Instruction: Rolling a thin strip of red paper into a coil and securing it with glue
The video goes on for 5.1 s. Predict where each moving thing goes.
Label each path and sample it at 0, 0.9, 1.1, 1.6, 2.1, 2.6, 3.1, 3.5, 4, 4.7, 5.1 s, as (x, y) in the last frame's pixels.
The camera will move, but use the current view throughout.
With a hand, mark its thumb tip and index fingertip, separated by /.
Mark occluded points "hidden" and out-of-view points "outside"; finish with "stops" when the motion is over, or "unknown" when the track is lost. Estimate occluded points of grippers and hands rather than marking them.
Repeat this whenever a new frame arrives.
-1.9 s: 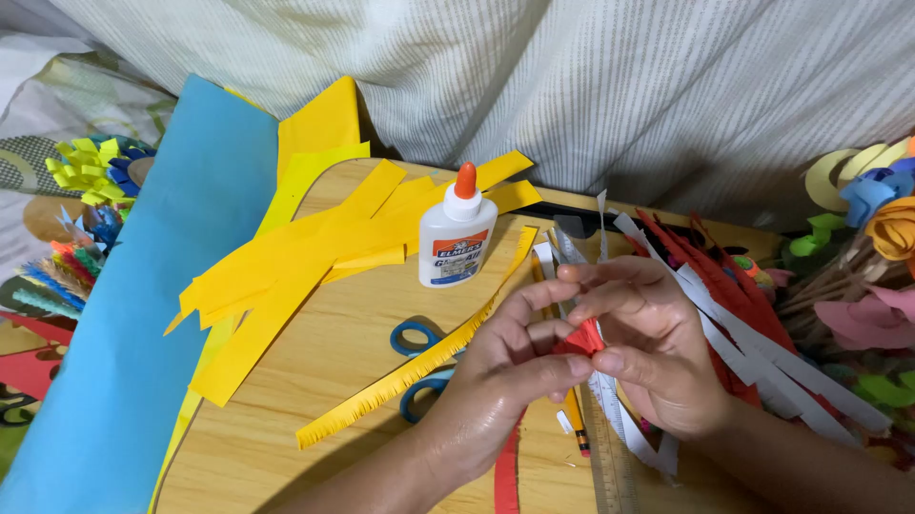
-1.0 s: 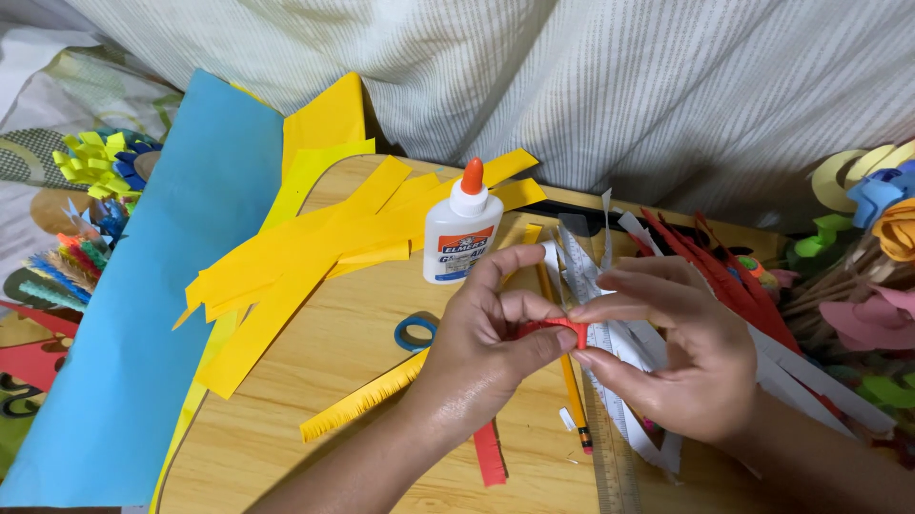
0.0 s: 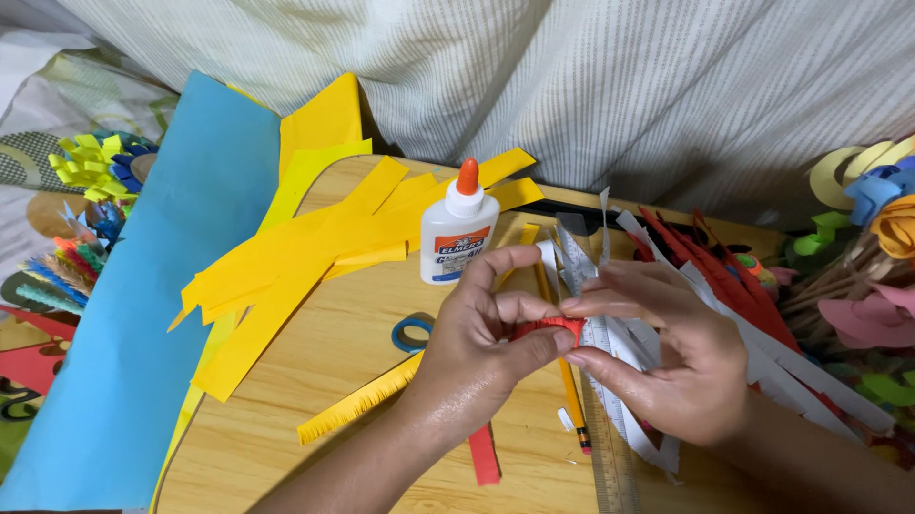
red fringed paper strip: (555, 327) (547, 335) (543, 345) (546, 332) (567, 337) (561, 334) (543, 332) (569, 338) (563, 339) (534, 335) (585, 346)
left hand: (570, 336)/(539, 261) (575, 344)/(543, 261) (572, 347)/(543, 267) (569, 335)/(538, 264) (561, 340)/(543, 261) (562, 332)/(534, 265) (569, 339)/(535, 266) (557, 333)/(545, 269) (559, 339)/(561, 340) (563, 336)/(544, 342) (572, 320)/(561, 340)
right hand: (564, 359)/(600, 276) (577, 342)/(593, 282) (585, 337)/(588, 307) (565, 353)/(570, 314) (565, 360)/(563, 313) (560, 352)/(560, 316) (563, 359)/(561, 310) (564, 356)/(566, 313) (562, 360)/(563, 317) (561, 354)/(568, 306) (587, 354)/(566, 273)

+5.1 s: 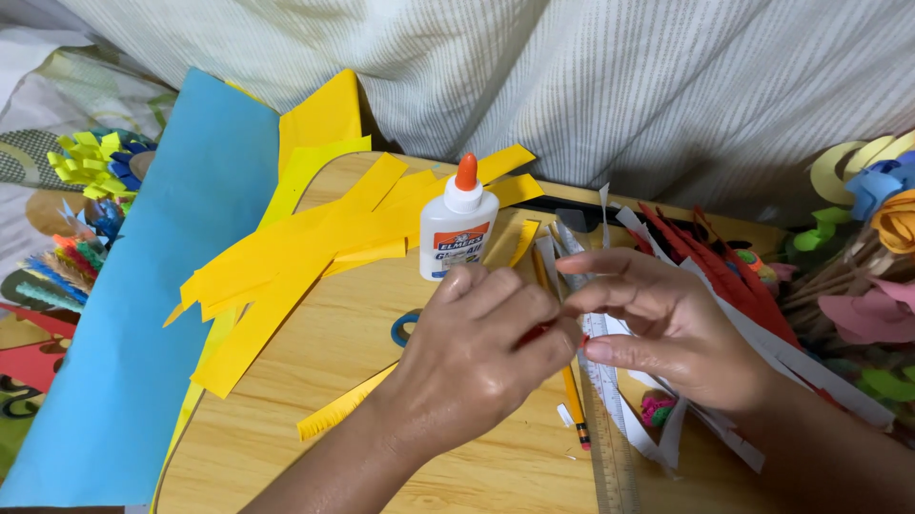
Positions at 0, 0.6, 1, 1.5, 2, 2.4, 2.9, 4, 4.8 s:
red fringed paper strip: (583, 341) (545, 334) (517, 331) (521, 330) (546, 332) (529, 327) (526, 335) (547, 334) (523, 334)
left hand: (569, 315)/(558, 335) (533, 294)/(554, 302) (564, 343)/(549, 342) (563, 339)/(555, 344) (572, 351)/(585, 339) (565, 324)/(566, 323) (566, 330)/(573, 318) (582, 344)/(591, 345) (575, 325)/(572, 327)
right hand: (586, 350)/(564, 269) (577, 352)/(579, 298) (566, 350)/(578, 310) (561, 350)/(603, 295) (575, 372)/(648, 288) (560, 344)/(582, 307) (567, 329)/(573, 312) (574, 362)/(588, 324) (571, 343)/(578, 315)

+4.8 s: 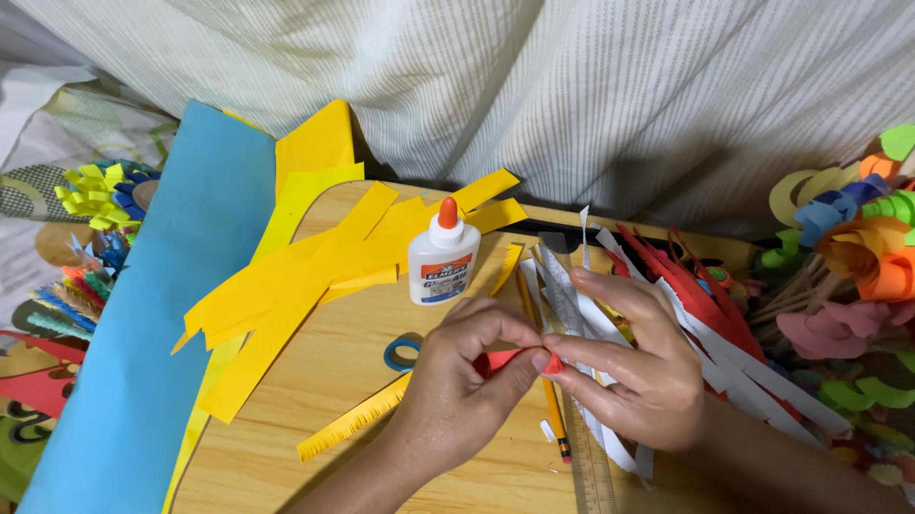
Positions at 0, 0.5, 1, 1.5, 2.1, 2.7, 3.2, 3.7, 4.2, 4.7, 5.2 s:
red fringed paper strip: (502, 358) (556, 370) (509, 357) (508, 358) (548, 359) (551, 370) (559, 374) (511, 357) (498, 350) (558, 375) (561, 373)
left hand: (547, 350)/(544, 352) (553, 355)/(545, 360) (551, 364)/(554, 360) (557, 355)/(550, 355) (550, 360)/(531, 359) (546, 359)/(532, 362) (555, 367)/(562, 372) (555, 354)/(549, 355) (541, 347)/(533, 356) (553, 365)/(552, 364) (553, 366)/(567, 364)
right hand: (546, 365)/(551, 339) (551, 384)/(557, 348) (546, 385)/(553, 337) (550, 365)/(549, 342) (545, 363)/(545, 336) (541, 383)/(544, 345) (548, 394)/(550, 347) (552, 365)/(548, 342) (543, 363)/(548, 340) (552, 398)/(556, 357) (555, 395)/(554, 351)

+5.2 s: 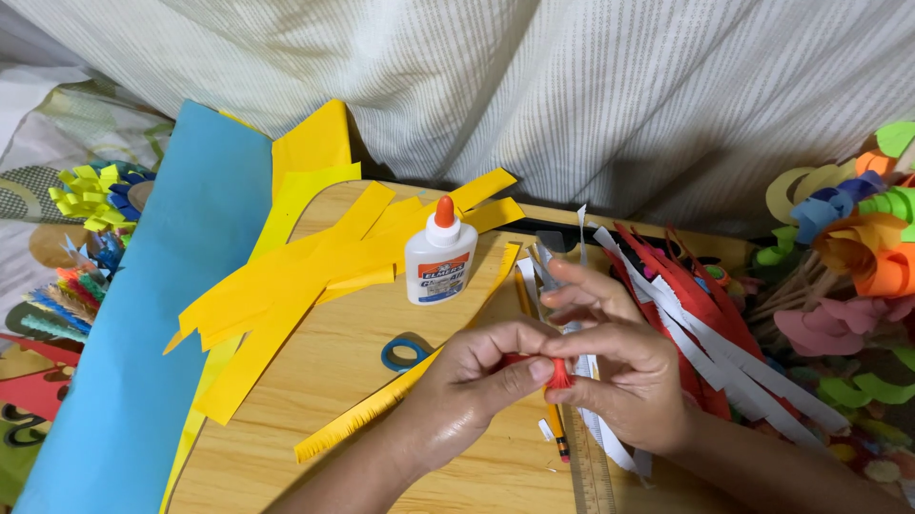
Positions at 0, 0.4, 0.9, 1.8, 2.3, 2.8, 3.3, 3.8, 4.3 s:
red fringed paper strip: (558, 373) (506, 352) (495, 350) (560, 383) (554, 363) (518, 357) (521, 359) (512, 365) (517, 376)
left hand: (550, 366)/(564, 364) (542, 346)/(548, 347) (540, 348)/(528, 355) (554, 374)/(556, 371) (548, 356)/(559, 354) (545, 349)/(548, 351) (559, 366)/(558, 349) (567, 366)/(555, 363) (570, 370)/(561, 364)
right hand: (552, 395)/(551, 351) (542, 366)/(549, 334) (544, 357)/(544, 331) (554, 406)/(557, 365) (545, 383)/(555, 328) (550, 347)/(551, 333) (556, 382)/(560, 351) (551, 372)/(561, 337) (562, 369)/(566, 357)

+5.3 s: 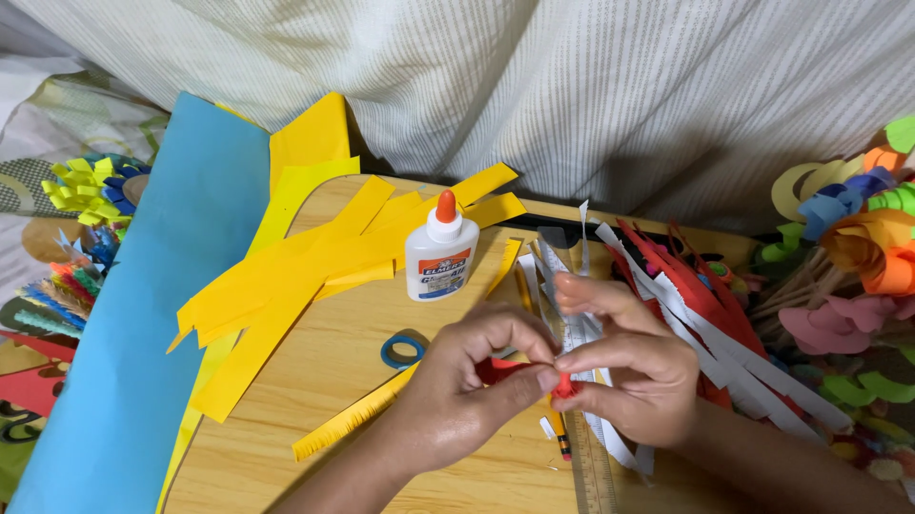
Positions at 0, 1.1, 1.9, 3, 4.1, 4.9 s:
red fringed paper strip: (505, 370) (551, 357) (548, 357) (564, 380) (554, 357) (505, 358)
left hand: (560, 371)/(545, 376) (540, 346)/(538, 352) (541, 351)/(529, 352) (559, 371)/(571, 373) (545, 353)/(541, 352) (537, 359)/(529, 360)
right hand: (558, 401)/(558, 365) (553, 353)/(549, 331) (547, 360)/(544, 333) (558, 397)/(555, 355) (551, 354)/(550, 330) (543, 371)/(543, 342)

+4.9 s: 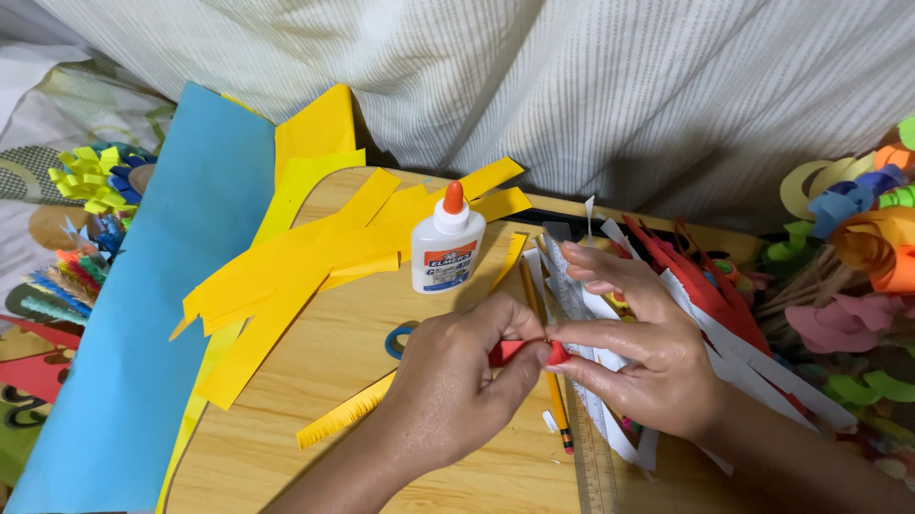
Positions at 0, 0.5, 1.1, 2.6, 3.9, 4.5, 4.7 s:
red fringed paper strip: (510, 350) (555, 355) (570, 368) (563, 358) (587, 380) (562, 356) (511, 353)
left hand: (543, 351)/(534, 352) (543, 348)/(532, 360) (564, 359)/(570, 368) (556, 346)/(544, 353) (576, 381)/(578, 370) (562, 343)/(550, 346) (559, 346)/(550, 351)
right hand: (548, 364)/(549, 334) (549, 370)/(552, 339) (561, 392)/(562, 347) (553, 377)/(562, 334) (564, 396)/(572, 363) (555, 354)/(555, 326) (558, 352)/(555, 331)

